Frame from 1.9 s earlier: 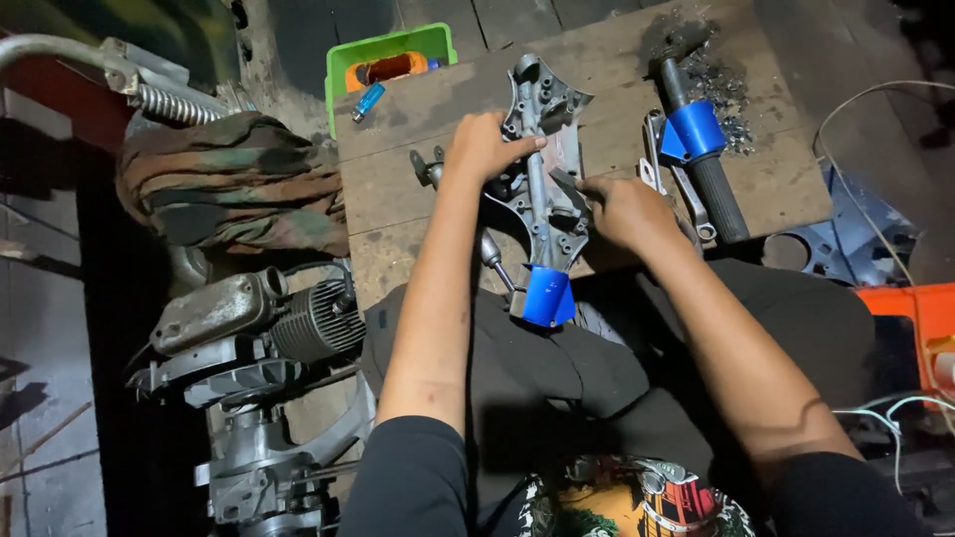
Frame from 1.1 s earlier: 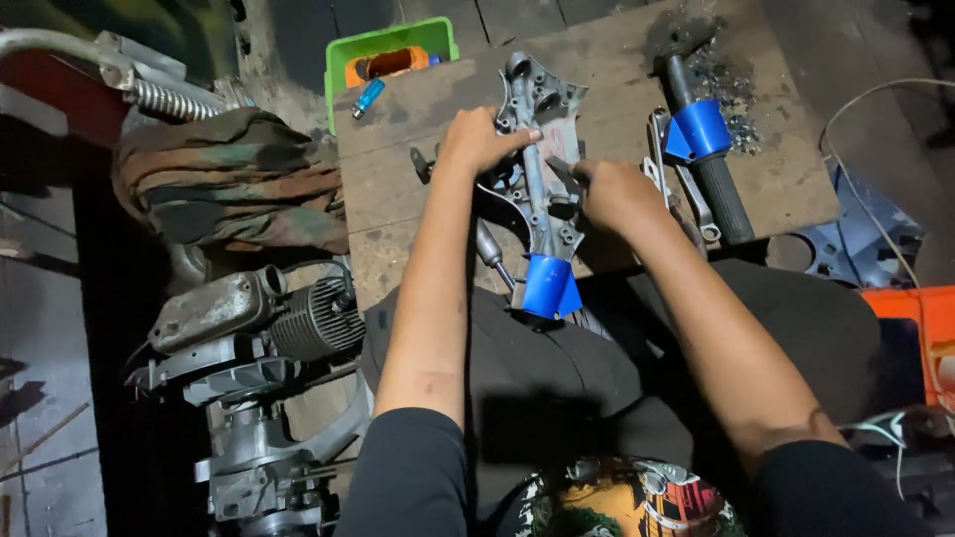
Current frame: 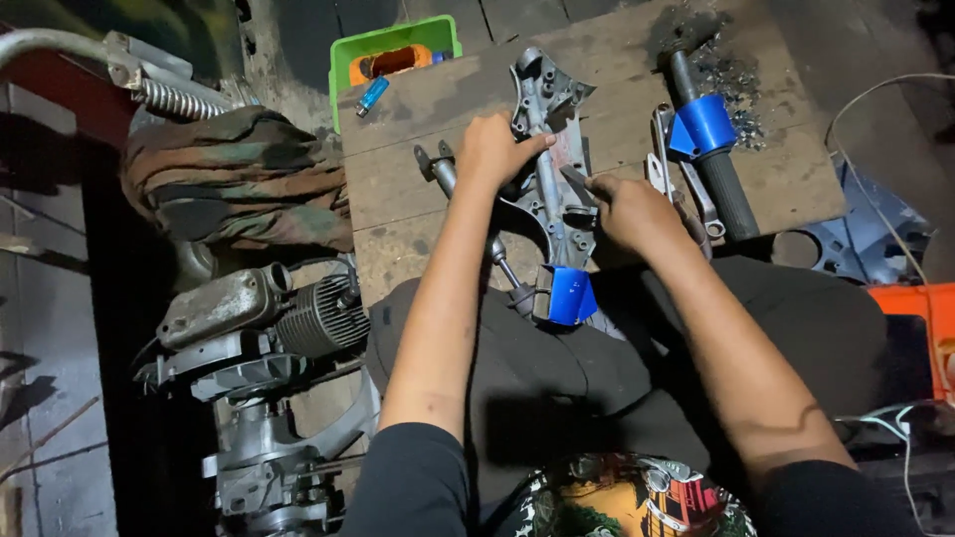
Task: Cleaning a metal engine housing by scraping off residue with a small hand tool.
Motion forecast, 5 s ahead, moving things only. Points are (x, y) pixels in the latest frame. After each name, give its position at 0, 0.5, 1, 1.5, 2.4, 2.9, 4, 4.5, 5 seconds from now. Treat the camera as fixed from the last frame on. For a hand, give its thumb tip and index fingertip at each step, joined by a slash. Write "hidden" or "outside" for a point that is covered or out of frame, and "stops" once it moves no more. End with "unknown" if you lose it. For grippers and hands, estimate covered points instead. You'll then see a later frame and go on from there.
small flat metal scraper: (580, 180) (609, 201) (598, 194) (589, 200) (588, 198) (589, 192) stops
left hand: (549, 144)/(512, 136) (549, 146)/(511, 143) (543, 150)/(503, 153) (543, 156)/(503, 150) (545, 162)/(501, 150) stops
right hand: (604, 205)/(592, 189) (632, 230)/(622, 210) (623, 216)/(613, 203) (614, 226)/(603, 206) (610, 217)/(601, 202) (613, 219)/(602, 202) (608, 217)/(597, 205) stops

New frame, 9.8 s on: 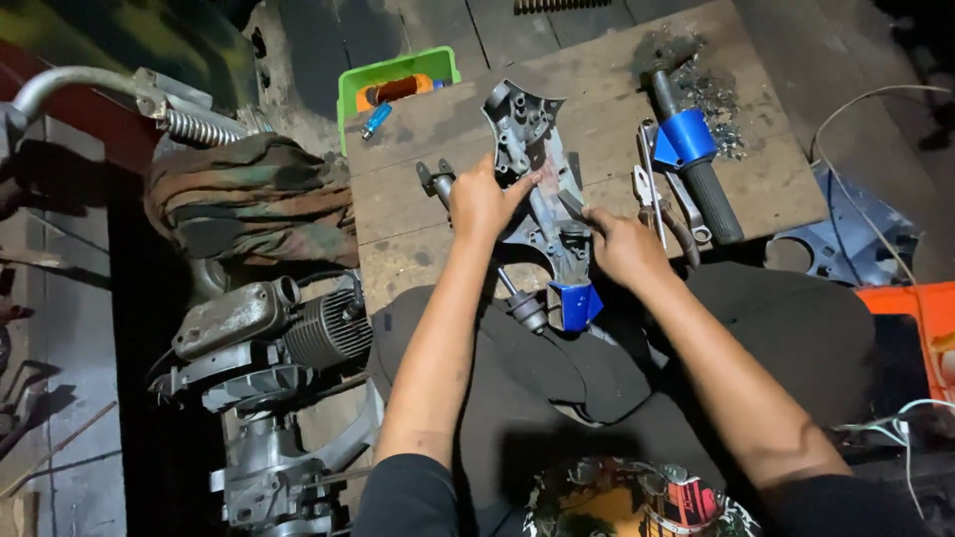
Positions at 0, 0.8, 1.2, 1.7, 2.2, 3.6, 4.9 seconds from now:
small flat metal scraper: (575, 204) (586, 205) (585, 196) (585, 192) (587, 195) (577, 184) (557, 171)
right hand: (599, 235)/(588, 222) (602, 229)/(596, 215) (604, 224)/(598, 210) (610, 217)/(601, 206) (607, 225)/(602, 213) (599, 212)/(593, 200) (577, 191)/(571, 183)

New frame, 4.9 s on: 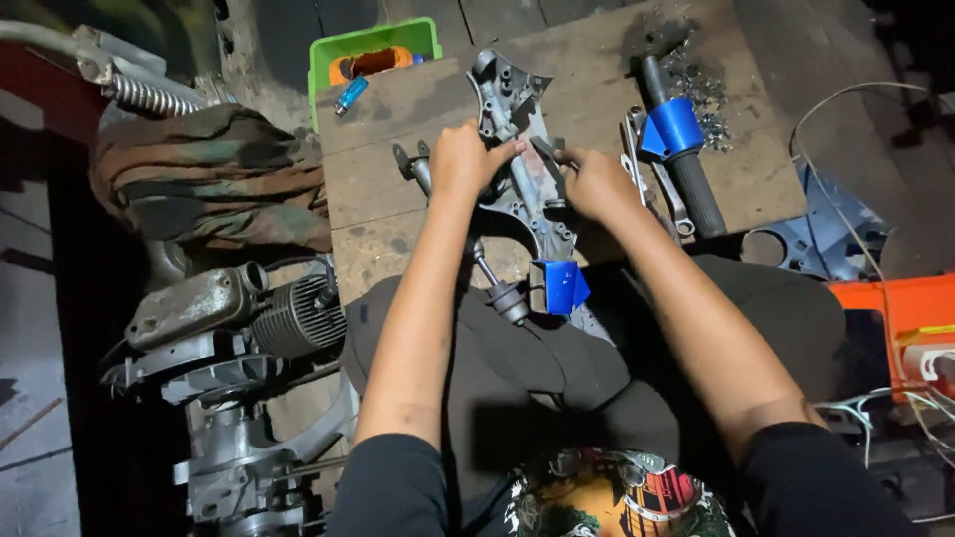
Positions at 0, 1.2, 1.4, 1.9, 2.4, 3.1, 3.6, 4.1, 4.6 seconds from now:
grey metal housing with blue ends: (531, 173) (531, 171) (529, 167) (528, 172) (528, 176) (525, 166) (514, 167) (505, 167) (504, 168)
small flat metal scraper: (548, 152) (550, 152) (548, 140) (554, 155) (555, 169) (586, 165) (571, 174) (556, 179) (537, 200)
left hand: (520, 150)/(479, 141) (526, 139)/(482, 138) (522, 138)/(485, 137) (515, 138)/(473, 136) (523, 149)/(488, 132) (507, 141)/(472, 133) (485, 149)/(448, 147) (477, 157)/(434, 158) (468, 155)/(438, 159)
right hand: (568, 174)/(562, 165) (574, 164)/(565, 155) (572, 155)/(565, 150) (573, 177)/(570, 165) (576, 191)/(570, 180) (594, 196)/(599, 180) (585, 210)/(590, 190) (569, 212)/(576, 192) (570, 226)/(555, 209)

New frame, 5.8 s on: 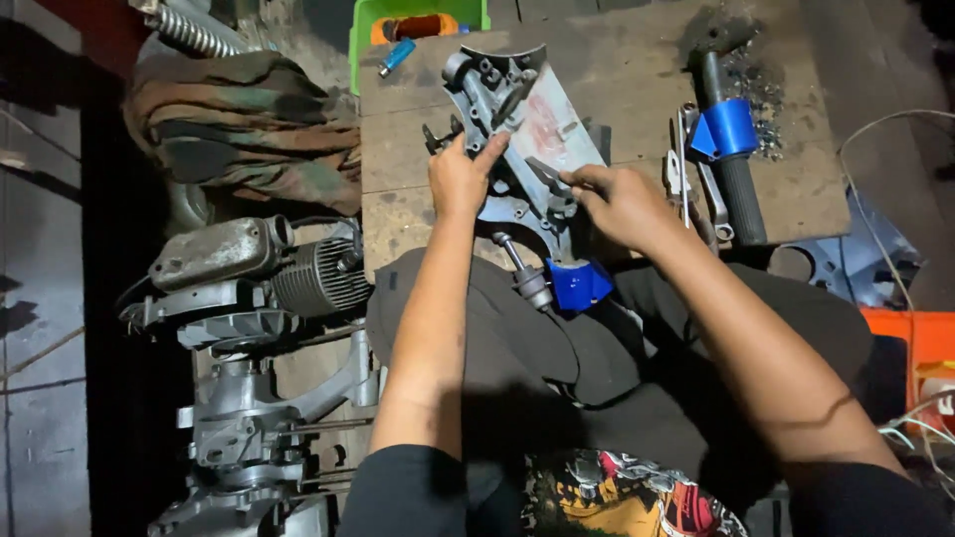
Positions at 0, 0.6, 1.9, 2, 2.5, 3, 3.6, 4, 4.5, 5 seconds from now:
grey metal housing with blue ends: (534, 149) (535, 150) (561, 113) (561, 113) (548, 121) (567, 111) (566, 116) (571, 123) (567, 119) (564, 114)
small flat metal scraper: (548, 175) (555, 187) (658, 58) (644, 71) (610, 34) (618, 37) (575, 165) (578, 143) (565, 153) (560, 143)
left hand: (510, 135)/(479, 143) (507, 134)/(477, 142) (535, 152)/(507, 185) (525, 138)/(503, 165) (510, 149)/(487, 127) (568, 157)/(534, 93) (543, 152)/(536, 111) (551, 163)/(546, 115) (548, 158)/(542, 114) (534, 144)/(531, 104)
right hand: (581, 194)/(569, 185) (585, 215)/(582, 201) (665, 110)/(671, 116) (658, 121)/(660, 118) (619, 69)/(632, 63) (627, 66)/(628, 48) (589, 200)/(584, 183) (591, 175)/(589, 158) (575, 182)/(574, 168) (573, 170)/(568, 158)

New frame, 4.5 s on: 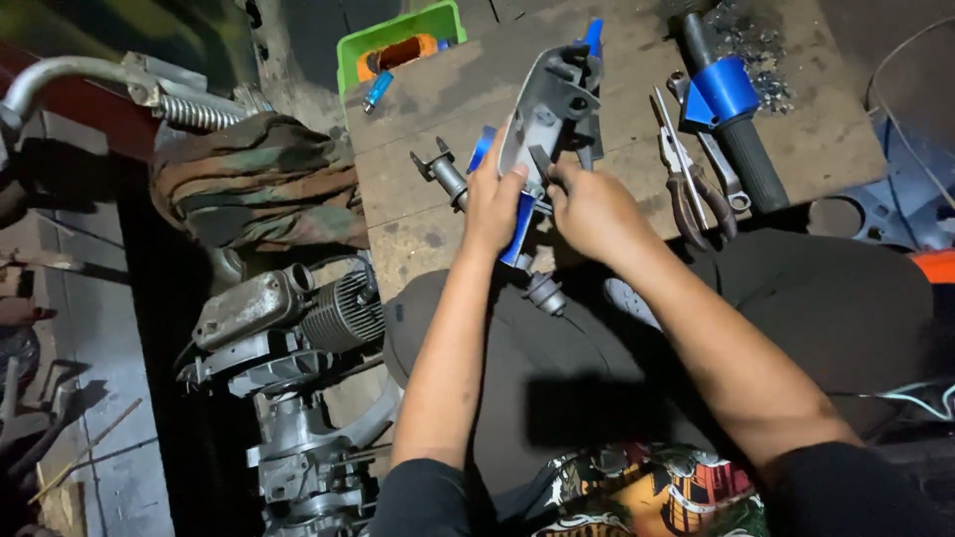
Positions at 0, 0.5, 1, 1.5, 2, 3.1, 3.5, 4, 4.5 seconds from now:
grey metal housing with blue ends: (537, 128) (534, 122) (531, 122) (522, 130) (539, 113) (520, 120) stops
small flat metal scraper: (542, 163) (535, 153) (533, 153) (544, 144) (562, 135) (525, 143) (526, 140) (527, 147) (531, 151)
left hand: (523, 173)/(512, 126) (508, 160)/(500, 118) (500, 161)/(494, 119) (483, 158)/(482, 120) (473, 120)/(491, 81) (470, 111)/(444, 123) stops
right hand: (556, 191)/(555, 175) (552, 179)/(547, 165) (550, 178)/(547, 162) (581, 176)/(569, 156) (591, 169)/(578, 144) (560, 176)/(546, 149) (559, 175)/(546, 146) (554, 178)/(545, 155) (562, 187)/(553, 156)

